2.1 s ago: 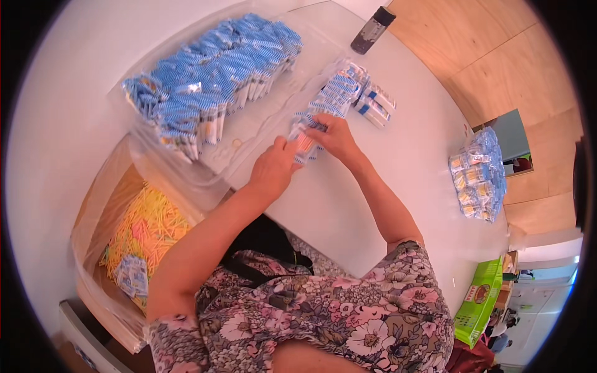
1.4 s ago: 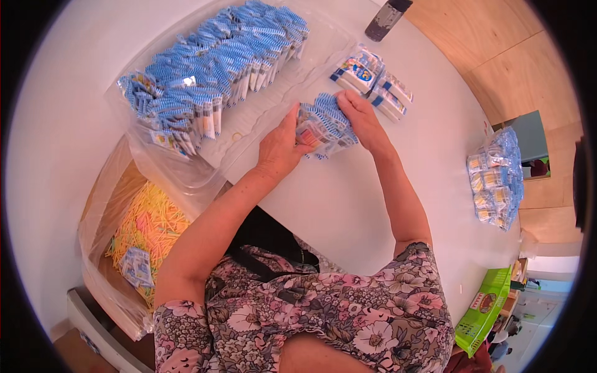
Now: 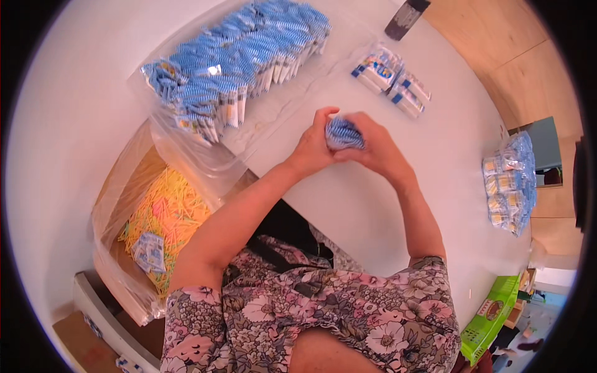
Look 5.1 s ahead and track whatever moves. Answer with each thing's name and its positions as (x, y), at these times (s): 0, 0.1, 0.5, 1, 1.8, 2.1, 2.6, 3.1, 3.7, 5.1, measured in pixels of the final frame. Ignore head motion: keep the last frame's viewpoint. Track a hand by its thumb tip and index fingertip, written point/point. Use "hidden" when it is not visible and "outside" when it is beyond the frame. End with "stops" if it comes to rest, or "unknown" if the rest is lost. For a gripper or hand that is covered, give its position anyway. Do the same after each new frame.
stack of filled blue-striped packets: (343, 134) (343, 140) (384, 96) (348, 58) (355, 51) (354, 49) (305, 65) stops
blue-striped plastic packet: hidden hidden hidden hidden (154, 248) (155, 248) (134, 243) (130, 221) (132, 219) (142, 231)
left hand: (350, 156)/(334, 111) (347, 164)/(336, 108) (311, 209)/(301, 150) (219, 207)/(212, 189) (162, 248)/(148, 247) (161, 250)/(147, 244) (145, 230)/(148, 225) (138, 215)/(143, 215) (140, 214)/(144, 216) (154, 218)/(162, 212)
right hand: (340, 162)/(344, 119) (342, 159)/(346, 130) (381, 95)/(377, 82) (331, 51)/(341, 39) (337, 52)/(361, 34) (347, 30)/(374, 18) (152, 226)/(155, 212) (183, 180)/(182, 175) (171, 181)/(175, 178) (148, 176)/(160, 180)

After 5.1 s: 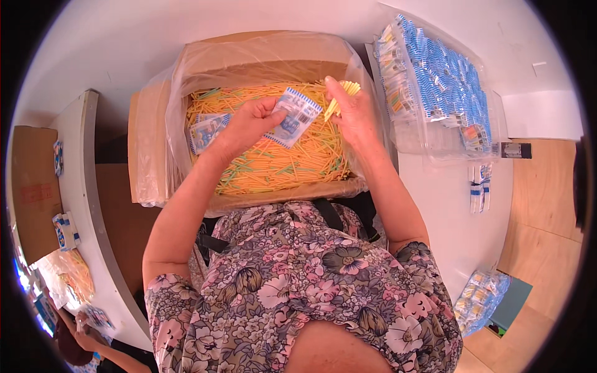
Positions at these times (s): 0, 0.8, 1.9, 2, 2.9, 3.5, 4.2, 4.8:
pile of empty blue-striped packets: (209, 131) (209, 131) (209, 131) (209, 131) (212, 136) (212, 138) (305, 130) (294, 137)
blue-striped plastic packet: (293, 117) (312, 125) (424, 197) (438, 195) (468, 199) stops
left hand: (291, 113)/(299, 115) (304, 126)/(309, 117) (252, 112)/(252, 108) (239, 116)/(238, 111) (214, 132)/(204, 109) (219, 130)/(211, 114) (304, 112)/(311, 106) (204, 122)/(206, 113)
right hand: (328, 78)/(331, 92) (323, 85)/(330, 100) (425, 192)/(424, 185) (446, 192)/(448, 186) (394, 192)/(396, 189) (337, 162)/(334, 159) (359, 158)/(360, 151) (323, 134)/(330, 133)

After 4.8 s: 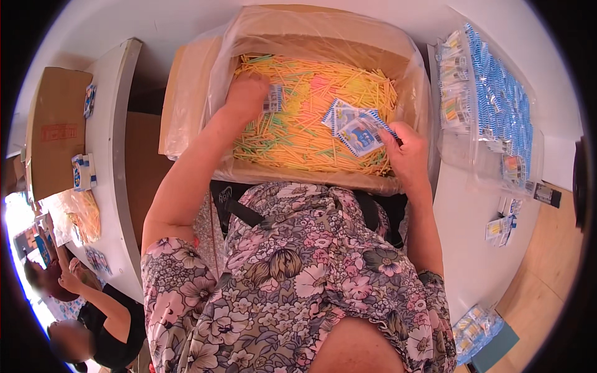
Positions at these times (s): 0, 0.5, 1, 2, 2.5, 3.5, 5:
pile of empty blue-striped packets: (355, 127) (350, 121) (370, 132) stops
blue-striped plastic packet: (269, 99) (299, 91) (326, 134) (334, 160) (333, 164) (324, 164) (349, 147)
bunch of yellow and green sticks: hidden hidden hidden hidden hidden (312, 89) (339, 102)
left hand: (261, 92)/(265, 84) (291, 90)/(293, 87) (320, 124)/(314, 127) (329, 160)/(325, 155) (329, 165)/(324, 161) (321, 163)/(318, 159) (340, 142)/(346, 135)
right hand: (382, 131)/(388, 132) (371, 118)/(378, 118) (337, 126)/(341, 131) (291, 108)/(284, 103) (301, 123)/(298, 120) (307, 87)/(303, 92) (332, 100)/(324, 92)

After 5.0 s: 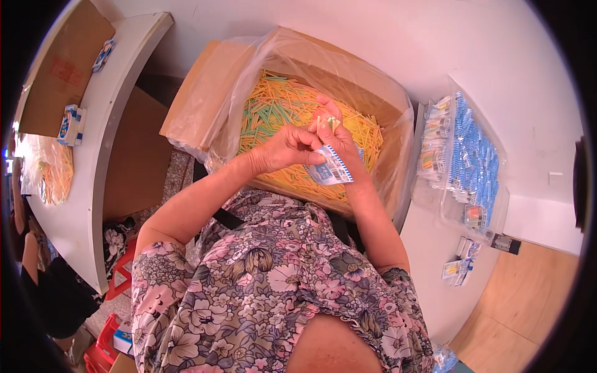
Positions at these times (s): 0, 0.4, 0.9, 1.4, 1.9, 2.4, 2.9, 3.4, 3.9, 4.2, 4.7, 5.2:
blue-striped plastic packet: (328, 166) (328, 164) (328, 163) (323, 139) (320, 150) (319, 143) (327, 145) (327, 144) (441, 260) (451, 268) stops
bunch of yellow and green sticks: (328, 124) (327, 125) (340, 127) (352, 166) (362, 157) (343, 175) (355, 148) hidden hidden hidden hidden hidden
blue-striped plastic packet: hidden hidden hidden hidden hidden hidden hidden hidden hidden hidden (341, 154) (353, 163)
left hand: (320, 160)/(327, 155) (322, 159)/(328, 155) (321, 159)/(321, 156) (318, 135)/(325, 136) (313, 144)/(315, 145) (317, 139)/(319, 142) (315, 150)/(317, 146) (317, 146)/(320, 147) (291, 150)/(298, 144) (309, 148)/(309, 141) (330, 153)/(329, 140) (340, 155)/(343, 156)
right hand: (323, 121)/(317, 112) (321, 122)/(313, 127) (323, 119)/(330, 124) (340, 168)/(344, 168) (359, 133)/(360, 140) (332, 160)/(337, 166) (351, 127)/(354, 137) (341, 129)/(345, 130) (447, 258)/(451, 252) (458, 266)/(468, 263) (462, 259)/(471, 256) (363, 178)/(373, 164)

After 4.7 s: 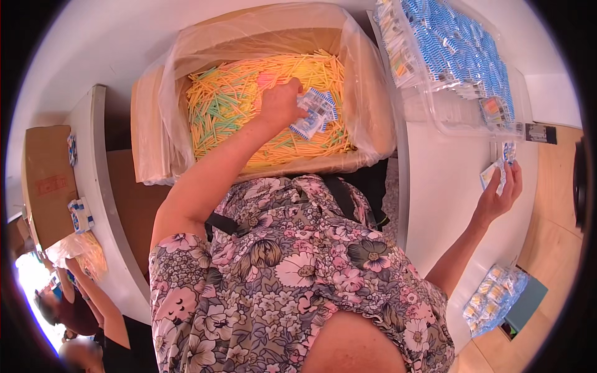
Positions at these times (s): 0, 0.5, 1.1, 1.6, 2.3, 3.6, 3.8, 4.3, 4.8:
blue-striped plastic packet: (315, 106) (301, 113) (137, 107) (117, 126) (112, 116) (250, 123) (267, 124) (255, 114) (258, 114)
bunch of mostly green sticks: hidden hidden hidden hidden (238, 92) (282, 79) (285, 82) (326, 76) (334, 116)
left hand: (304, 111)/(295, 99) (302, 111)/(307, 110) (185, 88)/(192, 81) (173, 99)/(177, 88) (169, 101)/(174, 89) (282, 114)/(288, 114) (288, 115)/(290, 112) (280, 103)/(283, 103) (280, 104)/(279, 111)
right hand: (500, 169)/(508, 163) (331, 124)/(335, 102) (284, 113)/(277, 97) (235, 123)/(236, 119) (239, 103)/(244, 107) (264, 80)/(271, 58) (268, 83)/(270, 66) (318, 56)/(324, 64) (313, 108)/(325, 111)

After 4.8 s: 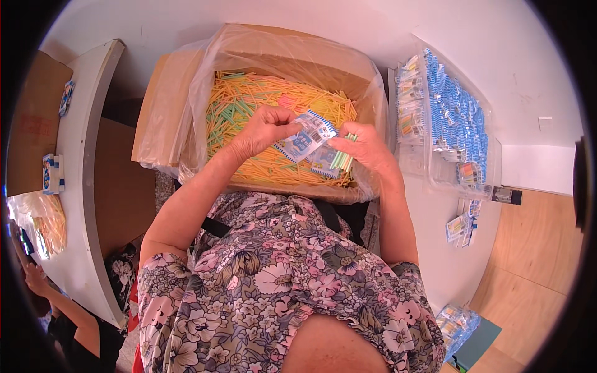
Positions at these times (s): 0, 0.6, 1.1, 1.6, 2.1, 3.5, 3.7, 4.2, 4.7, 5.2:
blue-striped plastic packet: (307, 135) (305, 133) (308, 131) (312, 132) (321, 135) (452, 226) stops
bunch of mostly green sticks: (344, 153) (332, 153) (348, 149) (330, 112) hidden hidden hidden hidden hidden hidden
blue-striped plastic packet: hidden hidden hidden hidden hidden (326, 143) (331, 147) (250, 70) (217, 78) (216, 76)
left hand: (300, 128)/(296, 134) (301, 130)/(304, 132) (300, 129)/(302, 126) (302, 131)/(306, 129) (303, 130)/(307, 129) (324, 154)/(330, 140) (327, 157)/(335, 148) (240, 73)/(243, 71) (209, 79)/(211, 79) (208, 79)/(211, 74)
right hand: (329, 141)/(336, 146) (319, 140)/(327, 147) (337, 133)/(343, 140) (313, 105)/(323, 113) (326, 129)/(329, 115) (433, 228)/(437, 223) (358, 169)/(366, 162) (269, 96)/(273, 93) (250, 107)/(254, 103) (252, 104)/(253, 106)

